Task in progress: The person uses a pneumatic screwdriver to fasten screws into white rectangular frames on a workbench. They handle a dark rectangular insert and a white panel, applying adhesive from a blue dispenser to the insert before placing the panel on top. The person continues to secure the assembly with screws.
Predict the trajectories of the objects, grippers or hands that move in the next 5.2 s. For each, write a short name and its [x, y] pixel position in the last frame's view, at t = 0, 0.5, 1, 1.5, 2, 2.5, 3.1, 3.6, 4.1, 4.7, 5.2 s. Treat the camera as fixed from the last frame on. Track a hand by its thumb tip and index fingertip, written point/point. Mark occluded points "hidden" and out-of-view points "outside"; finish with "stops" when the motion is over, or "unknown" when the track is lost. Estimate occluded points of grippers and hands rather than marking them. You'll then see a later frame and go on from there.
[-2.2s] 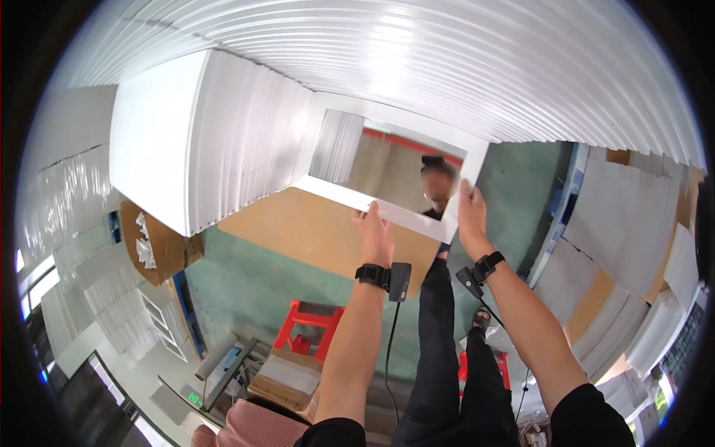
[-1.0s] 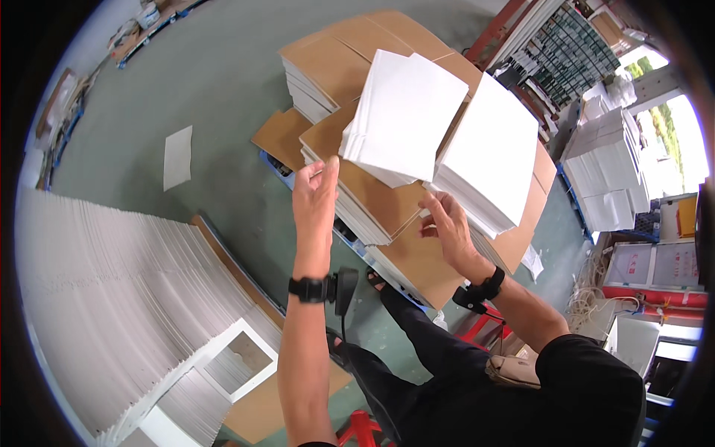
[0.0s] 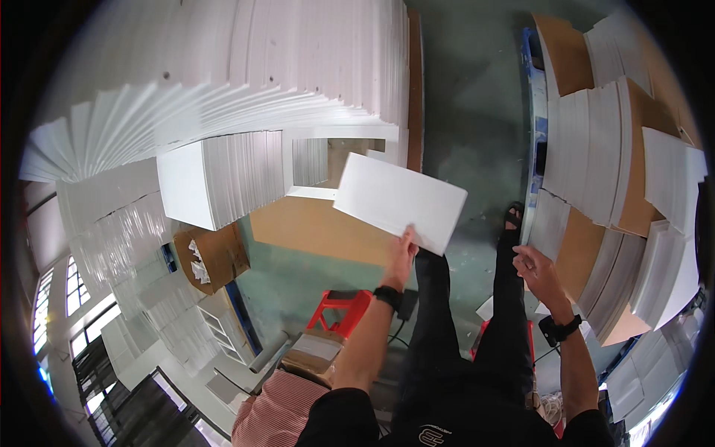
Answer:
small white foam sheet: [400, 201] [339, 166] [337, 165] [346, 165] [346, 165] [346, 165] [346, 165] [346, 165] hidden hidden hidden
large white foam sheet: [681, 274] [681, 274] [681, 274] [681, 274] [681, 274] [688, 275] [671, 292] [447, 236] [334, 173] [334, 164] [333, 176]
left hand: [408, 227]/[411, 232] [351, 180]/[357, 190] [372, 184]/[350, 165] [374, 181]/[356, 165] [669, 279]/[677, 255] [679, 264]/[682, 241] [660, 295]/[661, 255] [424, 269]/[426, 265] [339, 203]/[346, 204] [337, 190]/[344, 193] [372, 233]/[374, 233]
right hand: [518, 263]/[518, 250] [487, 285]/[490, 273] [494, 285]/[497, 274] [496, 287]/[499, 278] [638, 336]/[647, 330] [652, 333]/[655, 327] [611, 366]/[612, 361] [583, 320]/[584, 305] [528, 315]/[527, 302] [515, 315]/[515, 303] [499, 311]/[497, 294]

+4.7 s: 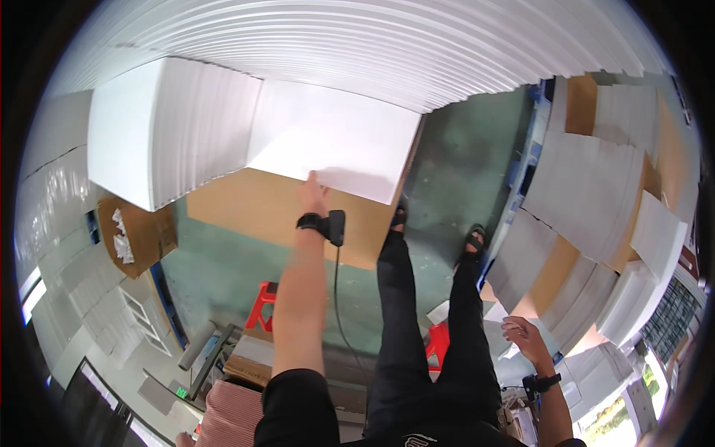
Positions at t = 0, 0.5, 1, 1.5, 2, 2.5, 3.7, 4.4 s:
large white foam sheet: [333, 136] [341, 152] [341, 152] [341, 152] hidden hidden hidden hidden
red stool with cardboard seat: [438, 344] [438, 344] [438, 344] [438, 344] [461, 351] [470, 356] stops
left hand: [315, 168]/[320, 172] [354, 228]/[354, 228] [425, 369]/[429, 367] [467, 384]/[466, 379] [464, 398]/[461, 396] outside/[461, 443] outside outside

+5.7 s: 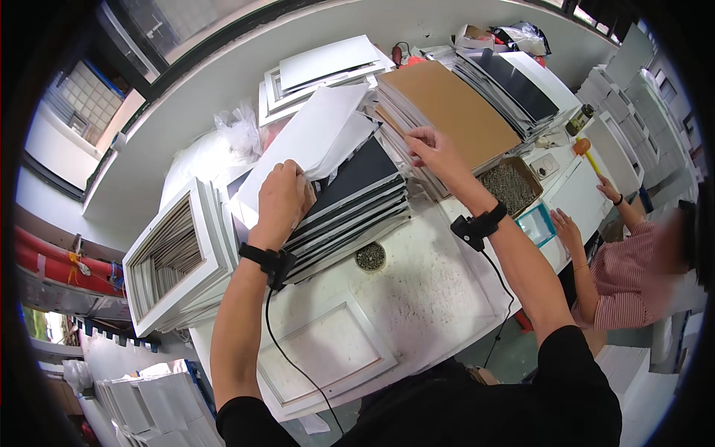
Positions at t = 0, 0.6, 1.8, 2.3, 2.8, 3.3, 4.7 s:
dark-backed mirror insert: [307, 151] [300, 170] [359, 353] [339, 336] [327, 346] [329, 342] [321, 338]
left hand: [296, 173]/[292, 172] [325, 202]/[295, 172] [273, 349]/[268, 345] [270, 382]/[257, 374] [274, 382]/[263, 372] [275, 382]/[262, 372] [327, 395]/[317, 377]
right hand: [406, 140]/[406, 143] [374, 122]/[381, 129] [422, 309]/[413, 302] [400, 312]/[394, 307] [370, 317]/[369, 314] [372, 311]/[373, 309] [393, 354]/[388, 337]

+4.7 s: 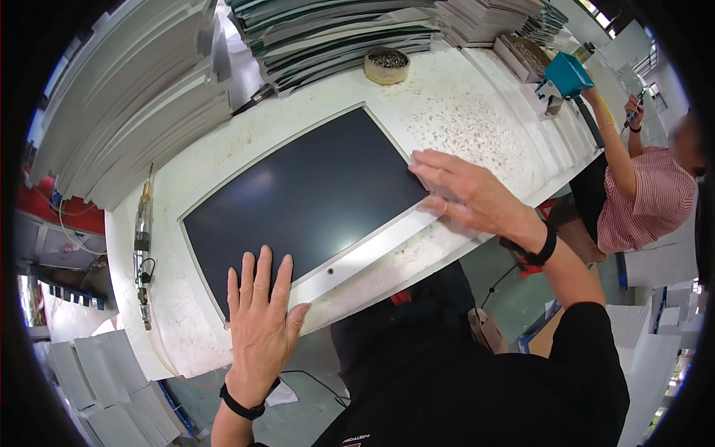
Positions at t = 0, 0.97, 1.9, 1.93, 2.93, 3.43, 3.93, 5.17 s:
blue glue roller dispenser: [566, 78] [566, 78] [590, 58] [583, 56] [390, 77] [362, 95] [235, 148] [396, 137]
left hand: [297, 303]/[279, 259] [509, 141]/[489, 88] [545, 152]/[529, 124] [547, 171]/[537, 146] [217, 303]/[199, 285] [219, 305]/[209, 285] stops
right hand: [429, 206]/[420, 169] [578, 108]/[590, 104] [590, 91]/[590, 98] [588, 91]/[587, 96] [436, 98]/[436, 84] [421, 109]/[424, 92] [302, 150]/[308, 129] [463, 134]/[456, 114]

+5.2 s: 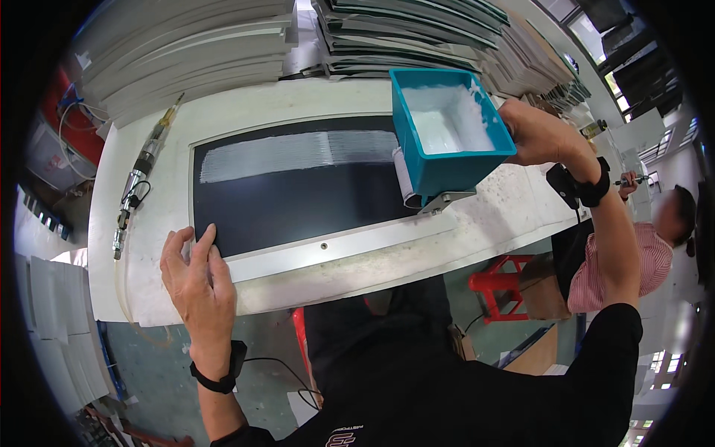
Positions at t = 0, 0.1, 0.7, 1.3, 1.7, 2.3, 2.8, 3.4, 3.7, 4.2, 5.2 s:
blue glue roller dispenser: [449, 136] [441, 142] [303, 161] [295, 32] [557, 74] [586, 137] [576, 139] stops
white backing panel with brown side: [530, 36] [530, 36] [530, 36] [530, 36] [530, 36] [530, 36] [530, 36] [530, 36] [529, 31] [522, 26] [564, 96]
left hand: [211, 254]/[210, 230] [210, 255]/[209, 231] [168, 265]/[151, 223] [176, 261]/[159, 224] [171, 263]/[156, 228] [166, 259]/[154, 234] [162, 259]/[150, 237] [166, 259]/[155, 238] [172, 261]/[164, 241] [176, 266]/[171, 248] [166, 264]/[159, 240]
right hand: [487, 158]/[484, 141] [484, 162]/[482, 146] [366, 182]/[364, 164] [313, 95]/[326, 75] [559, 117]/[567, 127] [581, 163]/[587, 173] [574, 164]/[577, 173] [579, 136]/[587, 139] [542, 65]/[550, 63] [547, 50]/[549, 50] [652, 145]/[654, 140]

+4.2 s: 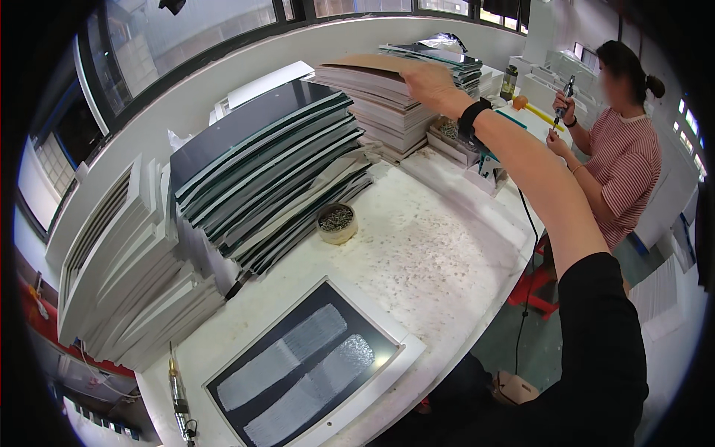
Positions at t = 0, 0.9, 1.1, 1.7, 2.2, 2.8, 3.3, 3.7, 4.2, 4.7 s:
white backing panel with brown side: [378, 65] [462, 115] [481, 190] [523, 335] [473, 383] [345, 391] [322, 323] [311, 344] [301, 351] [304, 362]
left hand: outside outside outside [468, 396]/[437, 368] [391, 425]/[411, 400] outside/[277, 433] outside/[226, 432] [246, 443]/[227, 427] outside/[229, 434] outside/[253, 442]
right hand: [409, 74]/[412, 72] [568, 79]/[565, 70] [578, 156]/[572, 148] [614, 239]/[606, 227] [554, 284]/[531, 292] [460, 274]/[441, 252] [392, 228]/[376, 207] [370, 256]/[357, 231] [358, 265]/[348, 238] [361, 280]/[352, 253]

